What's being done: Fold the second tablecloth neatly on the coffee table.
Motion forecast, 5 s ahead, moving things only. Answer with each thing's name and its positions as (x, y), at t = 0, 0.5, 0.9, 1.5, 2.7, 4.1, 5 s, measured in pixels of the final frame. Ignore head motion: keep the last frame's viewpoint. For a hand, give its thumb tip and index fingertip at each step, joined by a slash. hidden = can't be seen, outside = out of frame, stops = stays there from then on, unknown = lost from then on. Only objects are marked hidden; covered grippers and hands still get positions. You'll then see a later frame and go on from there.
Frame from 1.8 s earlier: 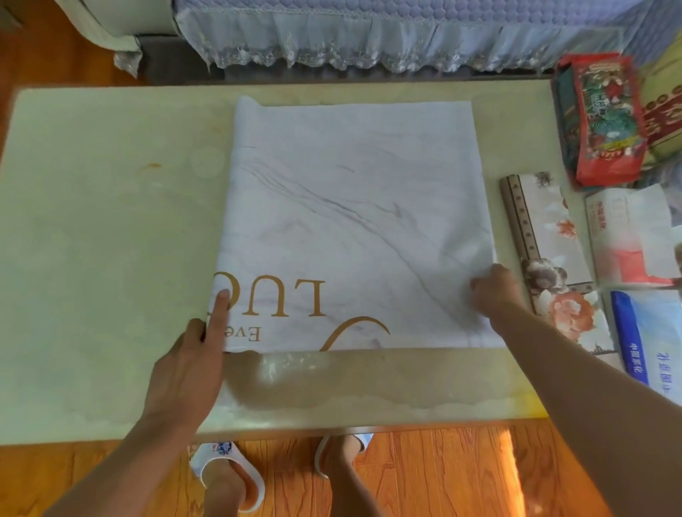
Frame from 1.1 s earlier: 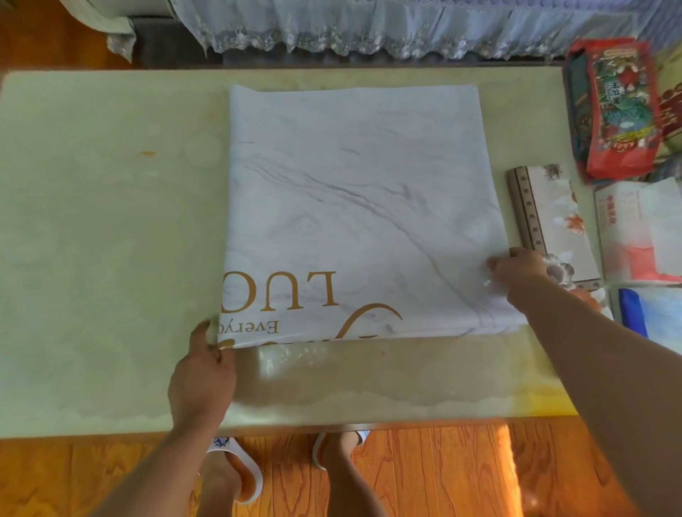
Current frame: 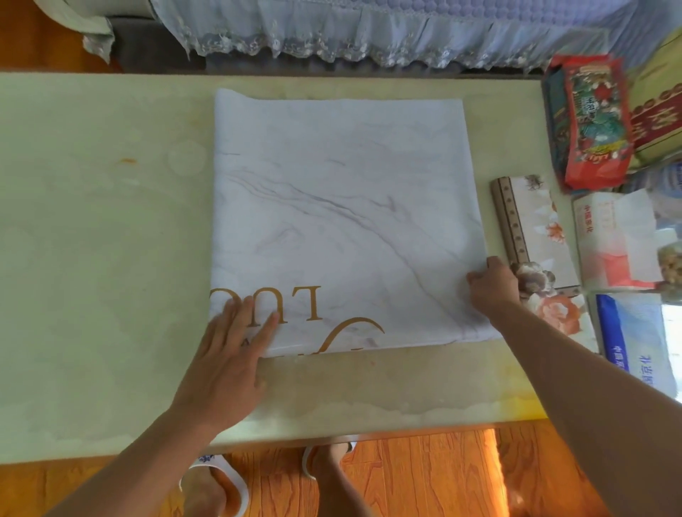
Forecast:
white marble-print tablecloth with gold lettering: (347, 224) (341, 224) (344, 223) (343, 224) (340, 223) (341, 223) (297, 228)
left hand: (246, 373)/(269, 309) (261, 348)/(267, 311) (267, 347)/(273, 312) (262, 360)/(279, 314) (277, 343)/(280, 308) (258, 363)/(253, 322) (255, 371)/(253, 317)
right hand: (477, 275)/(482, 272) (463, 264)/(483, 236) (474, 271)/(485, 245) (481, 273)/(490, 253) (382, 305)/(399, 280) (211, 299)/(220, 261) (191, 128)/(208, 96)

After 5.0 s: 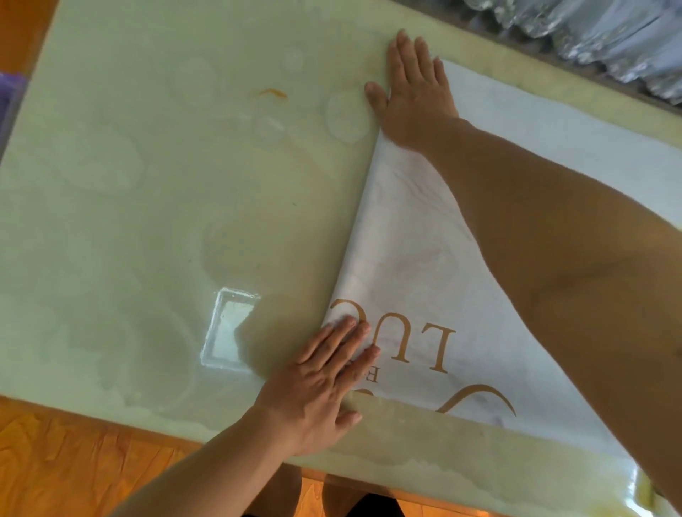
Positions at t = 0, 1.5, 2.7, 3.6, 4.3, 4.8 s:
white marble-print tablecloth with gold lettering: (469, 267) (509, 322) (313, 342) (326, 240) (347, 238) (344, 239)
left hand: (359, 406)/(369, 341) (309, 418)/(314, 389) (105, 348)/(163, 301) (142, 234)/(143, 236) (156, 216)/(136, 166) (217, 120)/(217, 120)
right hand: (372, 81)/(399, 41) (592, 466)/(561, 436) (373, 503)/(360, 491) (383, 274)/(404, 245) (440, 193)/(447, 178) (436, 173)/(443, 172)

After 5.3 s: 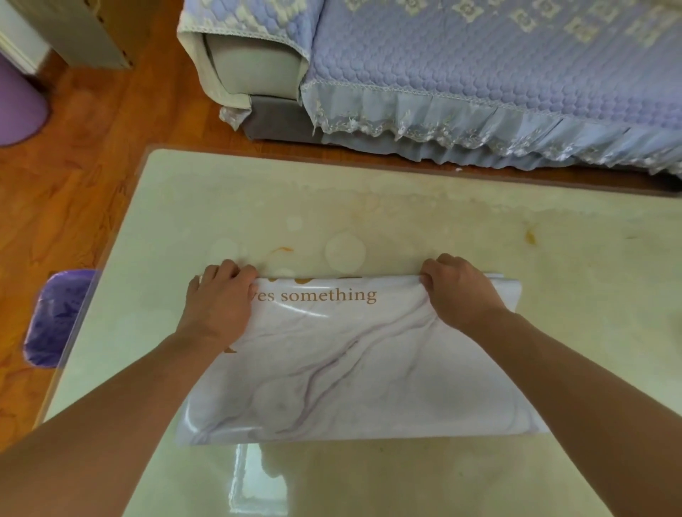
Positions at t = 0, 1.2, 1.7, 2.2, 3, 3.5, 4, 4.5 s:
left hand: (245, 285)/(246, 282) (269, 387)/(255, 341) (279, 389)/(262, 342) (277, 388)/(259, 344) (279, 317)/(276, 277) (350, 313)/(344, 270) (371, 365)/(352, 272) (354, 418)/(372, 311)
right hand: (430, 276)/(430, 281) (276, 372)/(289, 339) (484, 387)/(503, 351) (322, 294)/(339, 253) (411, 273)/(423, 245) (439, 266)/(455, 240) (484, 414)/(491, 428) (445, 414)/(464, 388)

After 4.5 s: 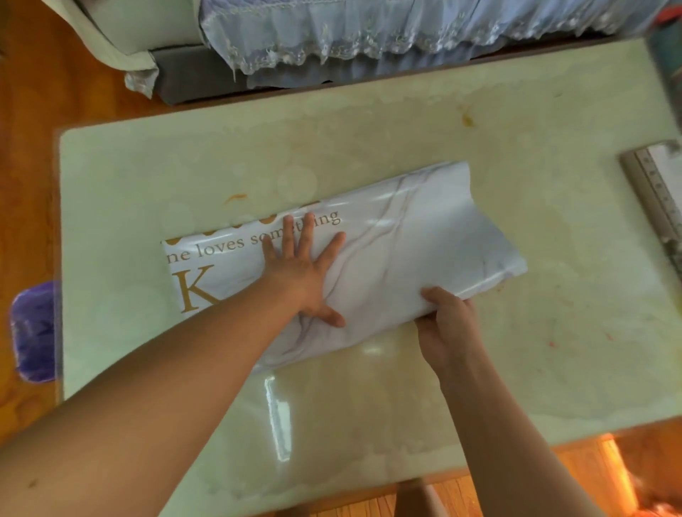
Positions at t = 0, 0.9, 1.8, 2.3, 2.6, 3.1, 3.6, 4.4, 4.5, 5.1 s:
white marble-print tablecloth with gold lettering: (339, 271) (239, 292) (325, 275) (343, 272) (347, 266) (338, 272) (336, 272) (330, 275) (331, 275) (329, 270)
left hand: (346, 325)/(337, 230) (175, 306)/(183, 308) (305, 324)/(278, 284) (357, 288)/(321, 207) (356, 283)/(323, 205) (357, 285)/(323, 208) (343, 283)/(322, 207) stops
right hand: (421, 294)/(433, 269) (275, 352)/(258, 343) (469, 269)/(465, 262) (471, 274)/(491, 268) (456, 288)/(468, 280) (354, 328)/(373, 304) (360, 335)/(364, 322) (380, 326)/(397, 293) (403, 303)/(411, 284) (387, 310)/(388, 289)

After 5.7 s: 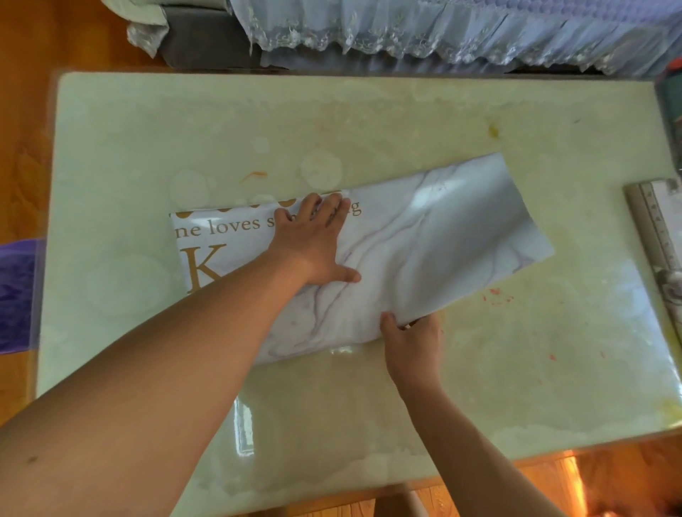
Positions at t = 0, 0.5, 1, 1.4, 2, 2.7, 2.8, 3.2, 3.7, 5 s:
white marble-print tablecloth with gold lettering: (352, 267) (330, 270) (285, 279) (291, 272) (291, 285) (287, 286) (289, 285) (287, 288) stops
left hand: (361, 273)/(343, 195) (321, 206)/(323, 191) (230, 257)/(227, 259) (223, 265)/(235, 278) (241, 282)/(238, 269) (223, 272)/(235, 261) (218, 256)/(235, 250) (212, 228)/(234, 233) (231, 256)/(242, 249) (237, 252)/(248, 268)
right hand: (385, 313)/(395, 313) (391, 321)/(392, 284) (390, 334)/(353, 293) (314, 336)/(291, 299) (283, 236)/(274, 203) (230, 220)/(230, 234) (230, 218)/(237, 229) (243, 235)/(248, 244) (237, 266)/(241, 229) (287, 379)/(283, 332)

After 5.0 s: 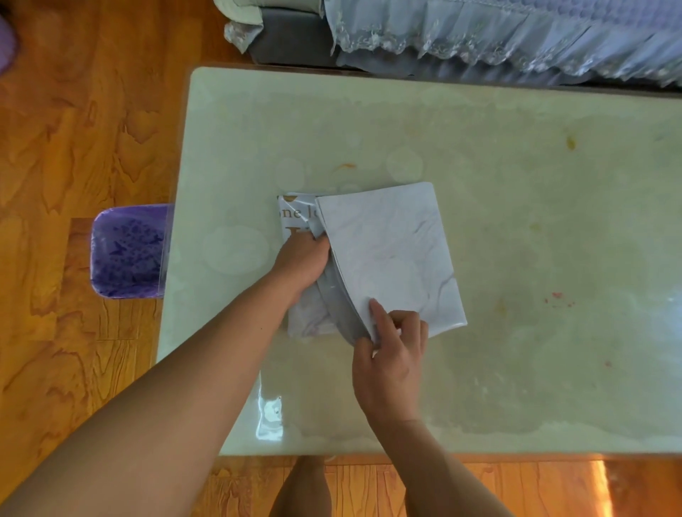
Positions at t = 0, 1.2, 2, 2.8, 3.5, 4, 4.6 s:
white marble-print tablecloth with gold lettering: (375, 264) (367, 265) (359, 259) (353, 261) (359, 264) (356, 258) (356, 259)
left hand: (335, 230)/(341, 246) (316, 214)/(311, 209) (311, 221)/(309, 242) (344, 286)/(340, 248) (342, 286)/(337, 250) (340, 281)/(336, 241) (332, 299)/(328, 259)
right hand: (375, 341)/(373, 302) (409, 275)/(419, 240) (409, 282)/(436, 254) (392, 281)/(417, 243) (321, 217)/(318, 177) (296, 190)/(299, 157) (422, 322)/(401, 278)

